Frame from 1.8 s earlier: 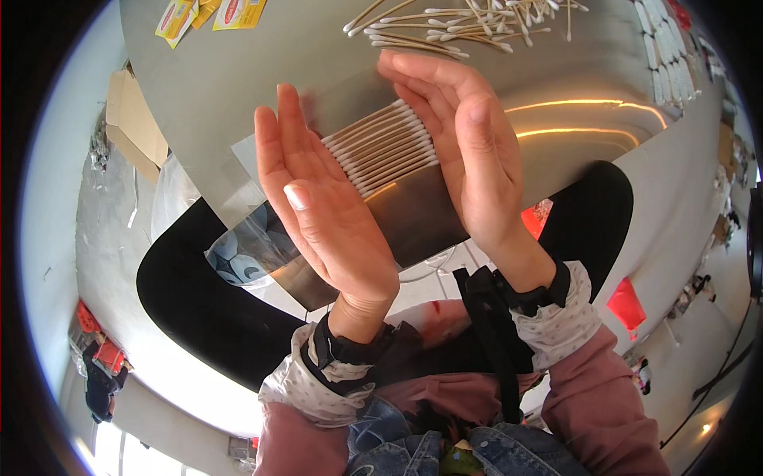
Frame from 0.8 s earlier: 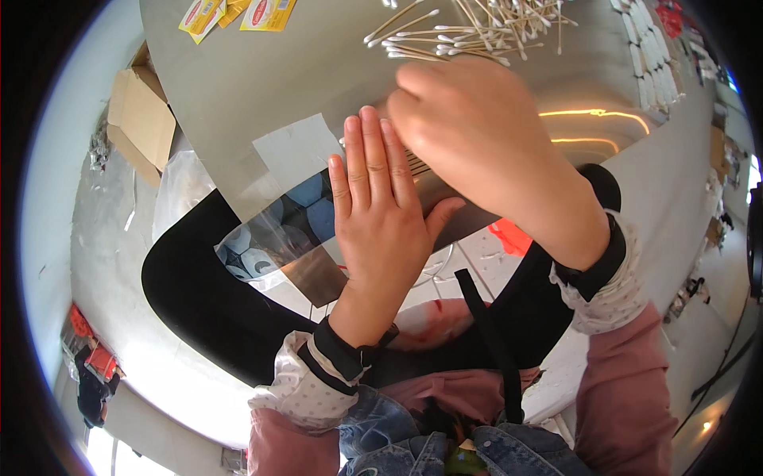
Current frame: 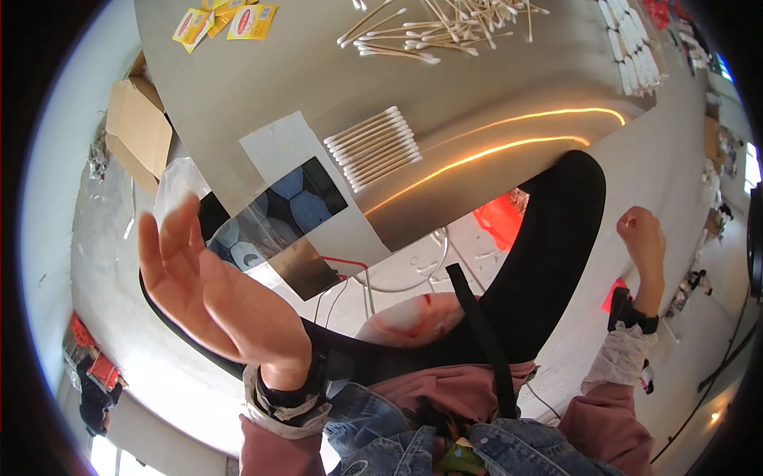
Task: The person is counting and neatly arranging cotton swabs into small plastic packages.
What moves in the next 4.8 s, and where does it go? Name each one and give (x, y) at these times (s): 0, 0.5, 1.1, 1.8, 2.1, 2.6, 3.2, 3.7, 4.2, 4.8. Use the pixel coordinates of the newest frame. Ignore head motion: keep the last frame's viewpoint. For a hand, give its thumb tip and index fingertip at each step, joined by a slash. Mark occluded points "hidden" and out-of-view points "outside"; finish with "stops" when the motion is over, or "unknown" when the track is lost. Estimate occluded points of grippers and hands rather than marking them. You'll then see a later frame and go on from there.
row of wooden cotton swabs: (373, 149) (373, 149) (380, 147) (383, 147) (383, 147) (385, 146) (388, 157) (383, 155) stops
single cotton swab: hidden hidden hidden hidden hidden hidden hidden (389, 63) (370, 107) (354, 116)
single cotton swab: hidden hidden hidden hidden hidden hidden hidden (389, 56) (370, 85) (384, 66)
left hand: (195, 256)/(150, 214) (436, 353)/(458, 344) (429, 204)/(352, 123) unknown
right hand: (623, 224)/(626, 225) (465, 122)/(454, 109) (443, 153)/(430, 153) (440, 149)/(431, 148) (441, 142)/(424, 141) (439, 139)/(420, 134) (438, 133)/(411, 123) (429, 76)/(430, 60) (416, 94)/(415, 91) (384, 109)/(384, 101)

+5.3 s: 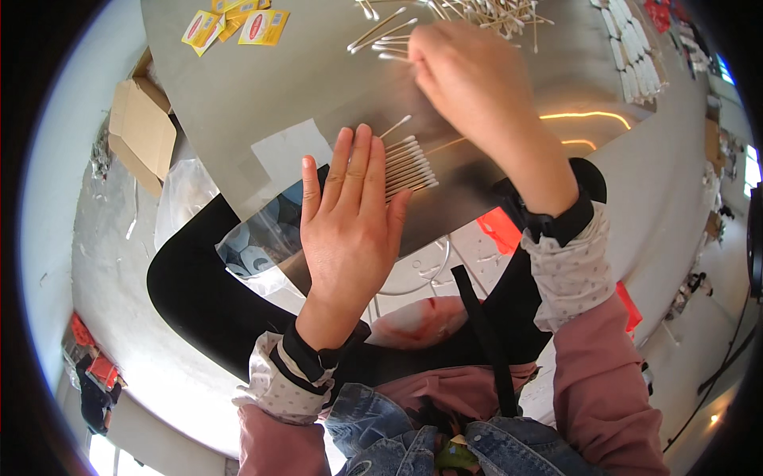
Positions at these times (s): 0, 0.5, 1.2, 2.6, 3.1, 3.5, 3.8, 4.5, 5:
row of wooden cotton swabs: (398, 169) (387, 172) (382, 178) (314, 196) (314, 206) (314, 195) (306, 208) (290, 215) (270, 237)
single cotton swab: (391, 129) (375, 149) hidden hidden hidden hidden hidden hidden hidden
single cotton swab: (405, 59) (414, 73) stops
left hand: (396, 191)/(375, 143) (336, 187)/(326, 121) (302, 209)/(285, 151) (252, 220)/(241, 170) (248, 233)/(237, 174) (298, 246)/(250, 198) (299, 236)/(264, 198) stops
right hand: (422, 66)/(427, 58) (446, 117)/(403, 90) (401, 119)/(418, 68) (298, 149)/(279, 110) (304, 163)/(277, 125) (320, 146)/(265, 116) (296, 165)/(260, 133) (286, 172)/(237, 146) (262, 189)/(221, 159)

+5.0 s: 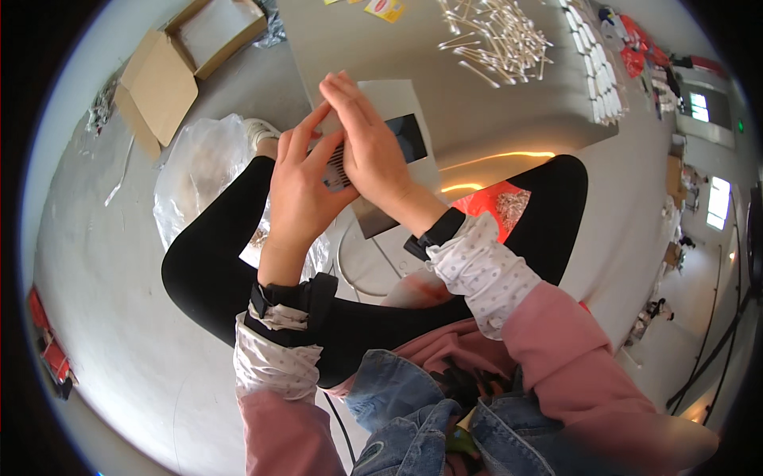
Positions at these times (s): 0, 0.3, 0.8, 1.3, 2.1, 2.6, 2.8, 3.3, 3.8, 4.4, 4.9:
yellow paper label: (385, 8) (385, 8) (385, 8) (387, 13) (366, 87) (399, 137) (393, 149) (386, 149) (361, 157) (352, 157) (348, 158)
bunch of wooden cotton swabs: hidden hidden (460, 75) (441, 88) stops
left hand: (355, 177)/(349, 132) (361, 168)/(346, 122) (345, 98)/(337, 75) (331, 97)/(323, 77) (361, 94)/(357, 93) (354, 132)/(341, 130) (333, 146)/(306, 134) (339, 164)/(312, 161) stops
right hand: (344, 125)/(328, 83) (444, 77)/(454, 43) (453, 80)/(447, 69) (386, 18)/outside (372, 100)/(372, 87) (403, 140)/(416, 134) (399, 142)/(411, 134) (392, 139)/(402, 135) (370, 146)/(378, 137) (365, 146)/(369, 136) (363, 147)/(371, 125)

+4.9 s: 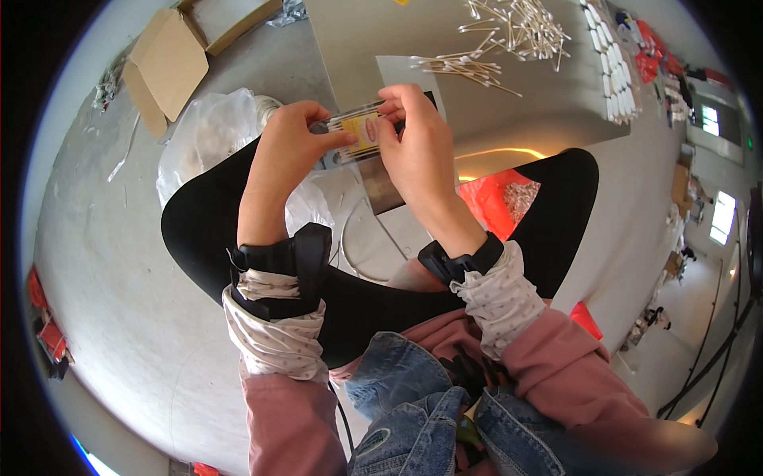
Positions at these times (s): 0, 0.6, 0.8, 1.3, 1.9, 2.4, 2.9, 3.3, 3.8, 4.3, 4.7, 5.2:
yellow paper label: (362, 131) (359, 134) (363, 132) (361, 132) (360, 134) (359, 135) hidden hidden hidden (348, 135) stops
left hand: (351, 137)/(327, 130) (304, 103)/(310, 123) (311, 112)/(332, 140) (315, 116)/(325, 130) (360, 163)/(350, 108) (368, 153)/(358, 103) (413, 102)/(424, 62) (428, 82)/(435, 69) (394, 66)/(397, 59) (441, 86)/(445, 59) (431, 90)/(441, 65) (472, 122)/(438, 56)
right hand: (378, 121)/(388, 99) (444, 86)/(431, 73) (442, 90)/(414, 70) (408, 97)/(387, 75) (410, 98)/(383, 76) (394, 103)/(376, 78) (469, 84)/(476, 48) (478, 82)/(477, 69) (496, 82)/(494, 71) (516, 110)/(515, 88) (485, 121)/(486, 114) (488, 90)/(494, 87)

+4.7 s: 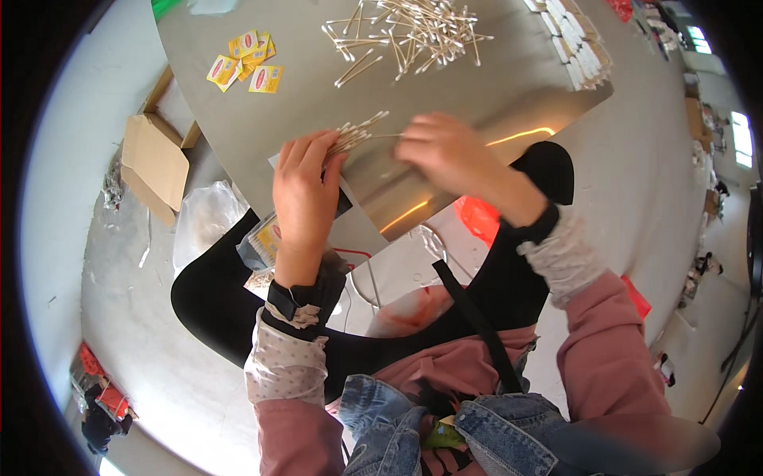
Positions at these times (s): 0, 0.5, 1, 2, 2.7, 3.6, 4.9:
bunch of wooden cotton swabs: (352, 134) (359, 141) (361, 156) (354, 143) (345, 144) (363, 152) (363, 159)
left hand: (339, 159)/(335, 133) (399, 167)/(335, 120) (402, 187)/(346, 138) (365, 144)/(301, 118) (284, 154)/(263, 133) (403, 163)/(333, 128) (421, 180)/(352, 140)
right hand: (414, 160)/(409, 155) (403, 128)/(405, 124) (369, 117)/(369, 116) (400, 135)/(402, 97) (376, 95)/(353, 76) (359, 118)/(347, 109) (468, 105)/(465, 75)

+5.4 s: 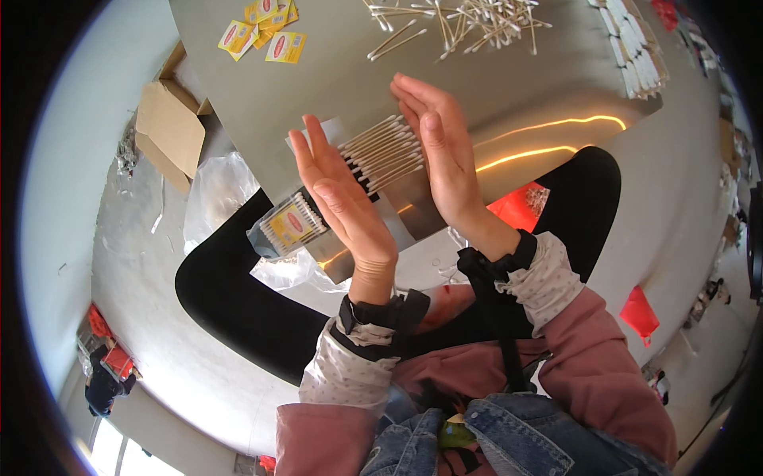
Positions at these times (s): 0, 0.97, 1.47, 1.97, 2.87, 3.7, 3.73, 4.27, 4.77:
bunch of wooden cotton swabs: (381, 154) (396, 153) hidden hidden (397, 149) stops
left hand: (313, 183)/(291, 131) (441, 187)/(370, 134) unknown
right hand: (437, 111)/(408, 78) (461, 141)/(451, 129) (448, 167)/(442, 168) (448, 159)/(439, 159) (444, 173)/(446, 173) (605, 144)/(602, 136) (580, 142)/(576, 134) (452, 162)/(442, 163) (450, 164)/(442, 167)

